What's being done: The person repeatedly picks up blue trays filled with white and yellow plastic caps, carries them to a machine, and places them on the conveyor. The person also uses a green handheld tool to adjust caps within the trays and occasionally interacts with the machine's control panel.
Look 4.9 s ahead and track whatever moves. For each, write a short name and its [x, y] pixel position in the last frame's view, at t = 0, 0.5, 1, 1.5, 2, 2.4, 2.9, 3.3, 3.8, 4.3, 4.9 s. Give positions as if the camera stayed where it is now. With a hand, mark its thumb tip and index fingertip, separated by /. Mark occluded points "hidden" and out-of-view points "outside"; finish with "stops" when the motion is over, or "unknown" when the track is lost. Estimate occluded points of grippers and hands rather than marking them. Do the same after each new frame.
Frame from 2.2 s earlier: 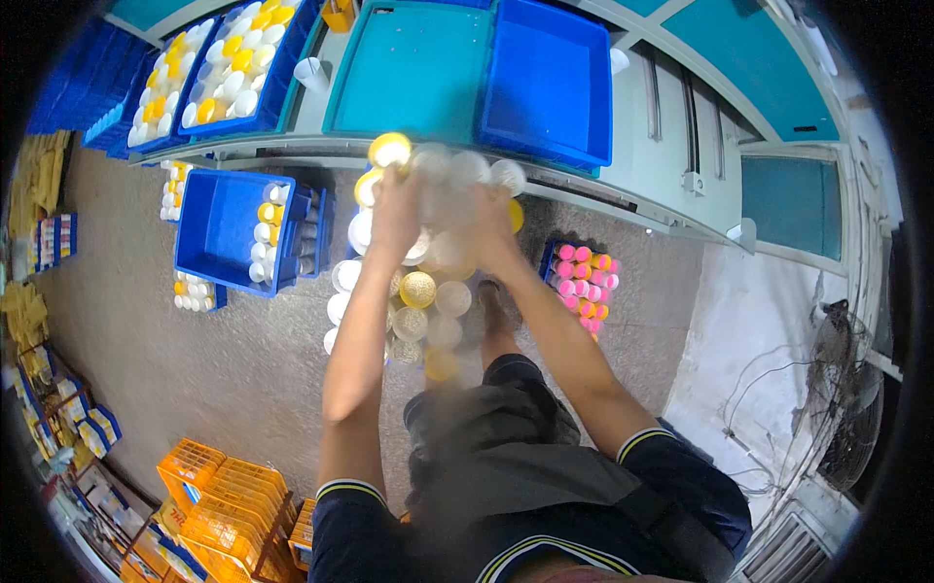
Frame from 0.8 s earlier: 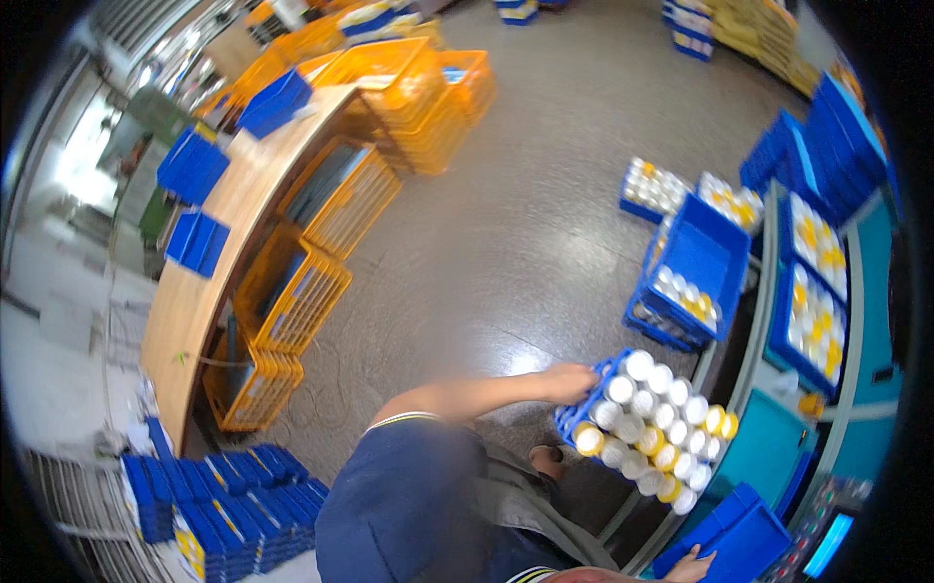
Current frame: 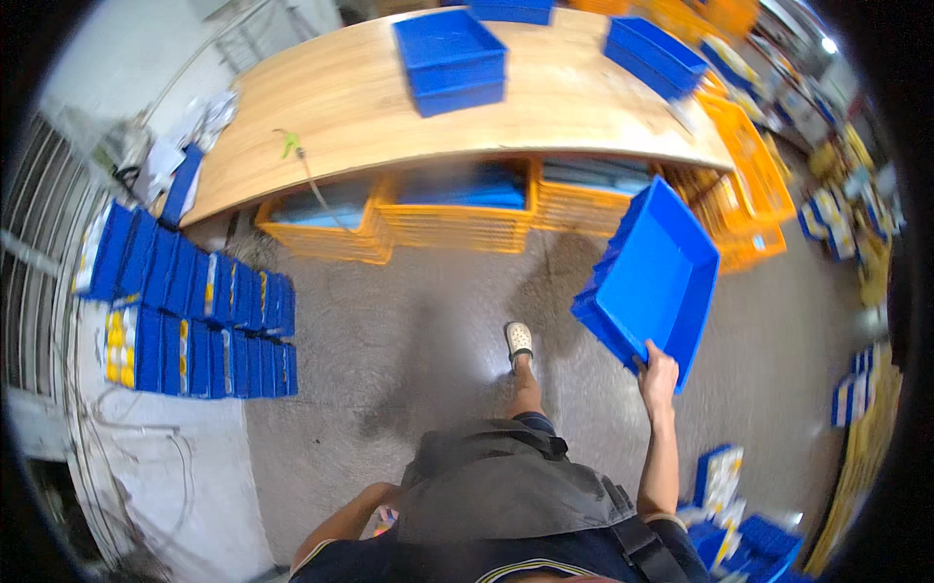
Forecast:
empty blue tray: [649, 284] [542, 89] [542, 89] hidden hidden hidden hidden hidden hidden hidden hidden
green air blow gun: [292, 143] [292, 143] [292, 143] [283, 160] [238, 168] [221, 225] [312, 325] [267, 306] [251, 298] [285, 299] [325, 276]
blue tray of mostly white cups: [102, 251] [102, 251] [102, 251] [103, 257] [109, 272] [269, 347] [362, 384] [353, 373] [342, 354] [348, 345] [368, 357]
left hand: [402, 500]/[406, 494] [408, 463]/[410, 461] [148, 276]/[129, 279] [111, 267]/[130, 289] [149, 310]/[147, 311] [323, 381]/[325, 390] [414, 399]/[429, 426] [422, 384]/[431, 395] [407, 366]/[416, 387] [391, 362]/[413, 402] [414, 368]/[446, 398]
right hand: [644, 359]/[648, 352] [480, 153]/[479, 135] [306, 163]/[315, 156] [294, 175]/[287, 177] [242, 179]/[240, 187] [227, 224]/[239, 236] [325, 315]/[312, 314] [278, 299]/[270, 295] [263, 292]/[254, 292] [300, 291]/[292, 298] [337, 267]/[328, 277]

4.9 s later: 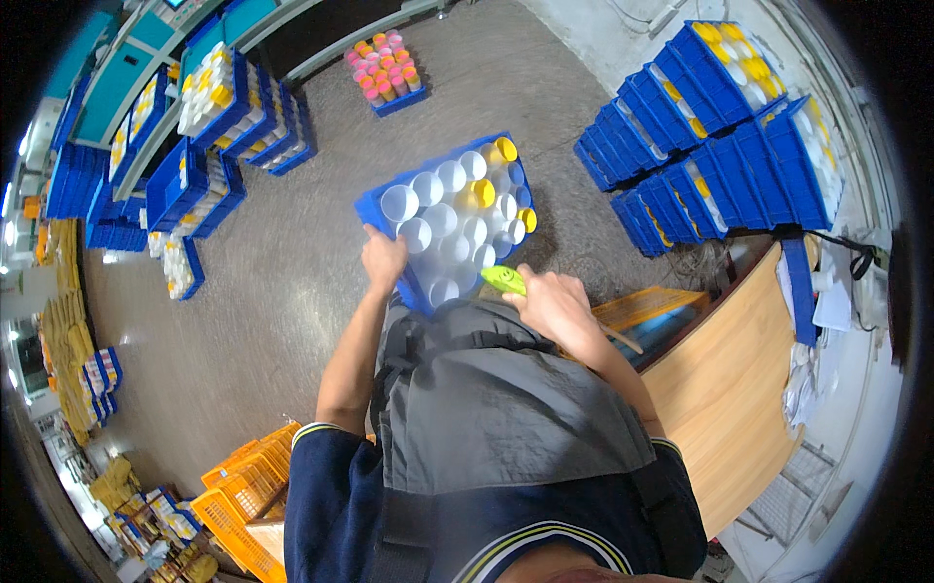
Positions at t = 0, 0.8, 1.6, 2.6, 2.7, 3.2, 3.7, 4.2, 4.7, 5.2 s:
green air blow gun: [504, 278] [560, 189] [396, 164] outside outside outside [342, 8] [352, 29] [408, 155] [454, 217]
blue tray of mostly white cups: [448, 222] [423, 202] [334, 154] [286, 69] [277, 63] [194, 52] [192, 70] [195, 49] stops
left hand: [400, 237]/[360, 227] [359, 257]/[354, 254] [289, 206]/[288, 205] [246, 104]/[245, 111] [236, 100]/[237, 107] [178, 95]/[181, 94] [173, 96]/[177, 103] [261, 18]/[266, 19] [377, 73]/[374, 77] [626, 76]/[622, 86]
right hand: [508, 296]/[522, 279] [560, 204]/[578, 202] [403, 179]/[429, 172] outside outside [347, 2]/[359, 8] [334, 14]/[349, 16] [344, 33]/[359, 39] [407, 158]/[406, 177] [452, 216]/[433, 235]

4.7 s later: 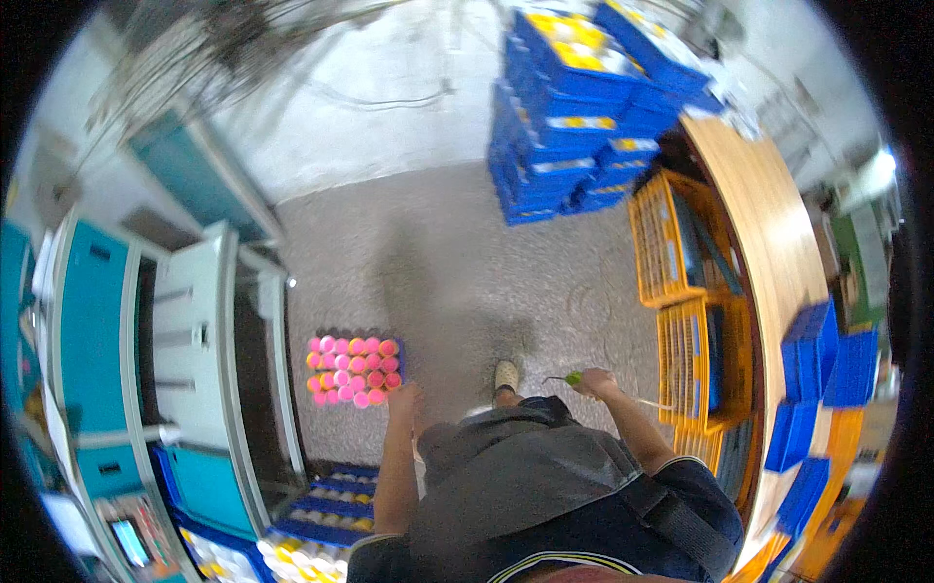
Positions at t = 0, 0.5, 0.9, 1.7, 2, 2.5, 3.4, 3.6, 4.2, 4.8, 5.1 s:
green air blow gun: [574, 380] [617, 362] [656, 304] [662, 239] [658, 285] [653, 237] [680, 242] [683, 257] [683, 285] [694, 293] [670, 255]
blue tray of yellow and white cups: [574, 55] [574, 55] [577, 55] [576, 255] [591, 310] [605, 317] [642, 305] [641, 312] [636, 316] [635, 330] [635, 329]
left hand: [412, 385]/[415, 389] [564, 154]/[557, 161] [574, 80]/[568, 90] [567, 318]/[567, 333] [587, 363]/[569, 379] [597, 384]/[586, 392] [636, 363]/[620, 373] [633, 363]/[613, 382] [621, 355]/[604, 389] [626, 375]/[622, 388] [631, 386]/[626, 395]
right hand: [571, 382]/[579, 388] [613, 359]/[618, 378] [654, 304]/[653, 311] [674, 239]/[663, 230] [671, 288]/[657, 273] [660, 242]/[657, 230] [691, 245]/[678, 233] [696, 260]/[682, 247] [695, 287]/[679, 275] [704, 293]/[693, 281] [680, 257]/[674, 247]

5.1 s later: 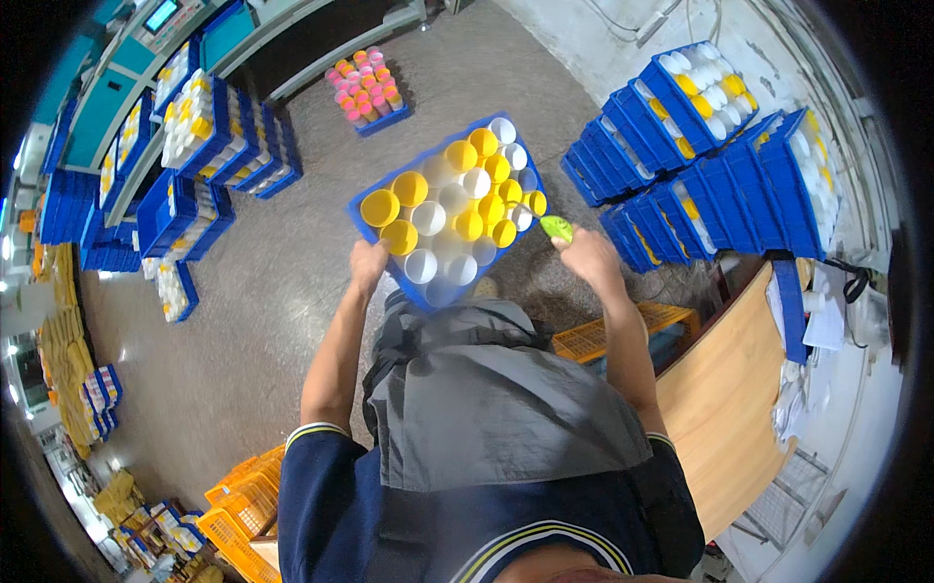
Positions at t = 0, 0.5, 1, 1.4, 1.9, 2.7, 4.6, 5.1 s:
green air blow gun: [556, 227] [570, 209] [467, 202] [361, 160] [356, 48] [332, 19] [336, 49] [438, 119]
blue tray of yellow and white cups: [447, 210] [429, 207] [386, 189] [335, 165] [309, 129] [243, 47] [224, 34] [219, 26]
left hand: [386, 241]/[381, 250] [363, 256]/[367, 258] [324, 231]/[332, 238] [289, 195]/[292, 206] [258, 154]/[262, 159] [225, 71]/[228, 71] [243, 31]/[232, 27] [270, 120]/[271, 122]
right hand: [559, 239]/[574, 238] [569, 218]/[583, 229] [466, 212]/[487, 214] [358, 165]/[382, 156] [350, 54]/[369, 46] [328, 21]/[339, 23] [323, 56]/[339, 56] [419, 131]/[420, 141]

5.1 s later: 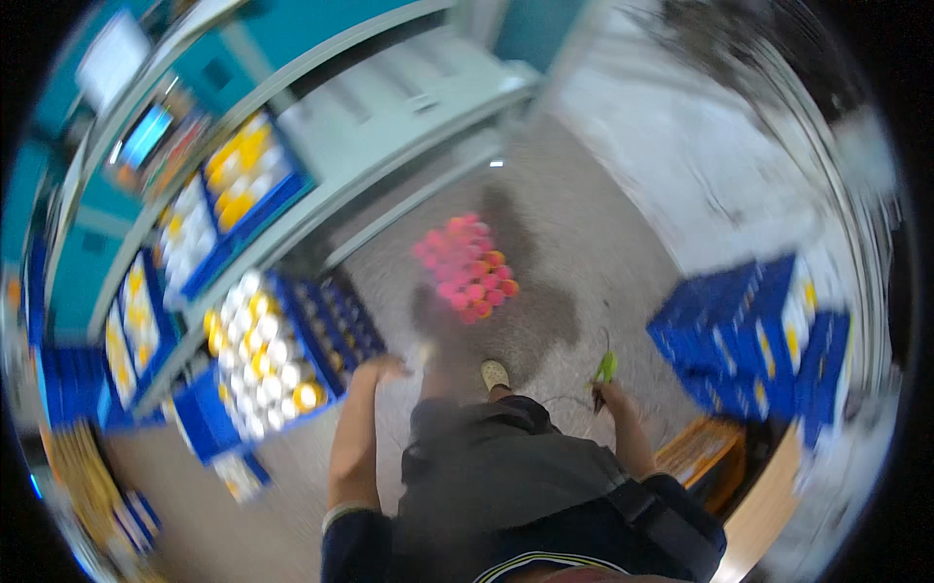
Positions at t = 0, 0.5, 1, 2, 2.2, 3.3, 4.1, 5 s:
green air blow gun: [607, 367] [661, 514] hidden hidden hidden hidden hidden hidden
left hand: [409, 371]/[398, 362] [417, 411]/[418, 411] [446, 517]/[441, 516] [340, 546]/[344, 545] [300, 529]/[306, 529] [131, 382]/[122, 379] [135, 386]/[133, 390] [119, 392]/[119, 394]
right hand: [590, 382]/[591, 391] [633, 534]/[633, 537] [708, 522]/[708, 523] [372, 503]/[376, 488] [306, 460]/[311, 448] [131, 321]/[135, 319] [126, 320]/[129, 317] [137, 381]/[135, 373]

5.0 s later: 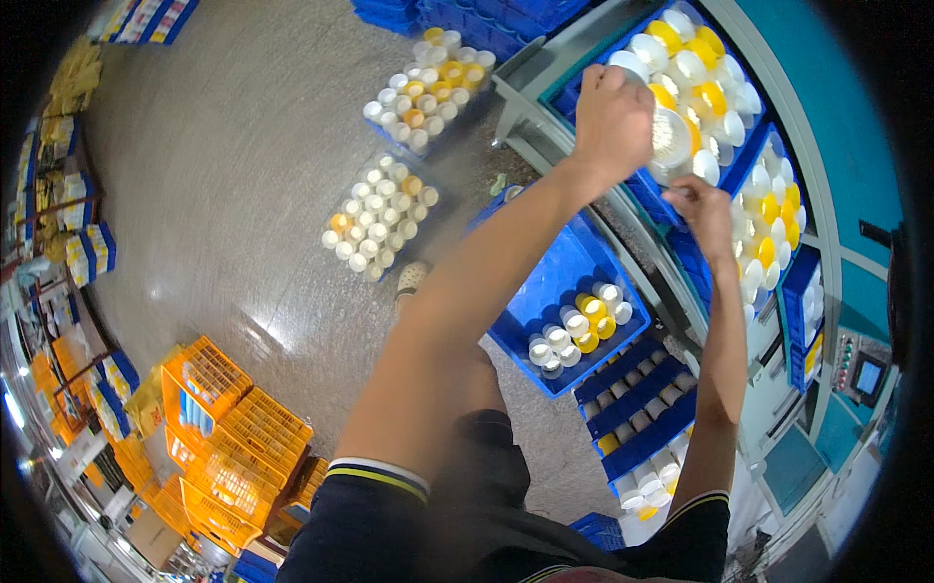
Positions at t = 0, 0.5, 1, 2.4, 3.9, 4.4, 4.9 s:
bunch of white filled cups: [651, 124] [362, 261] [383, 173] [388, 167] [388, 167] [388, 167] hidden
bunch of white filled cups: [692, 171] [442, 193] [424, 187] [421, 191] [421, 191] [421, 191] hidden
bunch of white and yellow filled cups: hidden hidden hidden [732, 274] [370, 174] [503, 180] hidden
bunch of white filled cups: hidden hidden hidden [747, 314] [396, 193] [524, 203] hidden
left hand: [643, 117]/[635, 110] [365, 257]/[361, 255] [378, 174]/[374, 174] [714, 251]/[708, 248] [377, 183]/[375, 181] [623, 237]/[634, 227] [720, 208]/[741, 192]
right hand: [665, 197]/[677, 184] [461, 207]/[466, 197] [429, 195]/[432, 197] [707, 313]/[725, 304] [401, 224]/[402, 209] [638, 296]/[650, 280] [738, 256]/[766, 228]

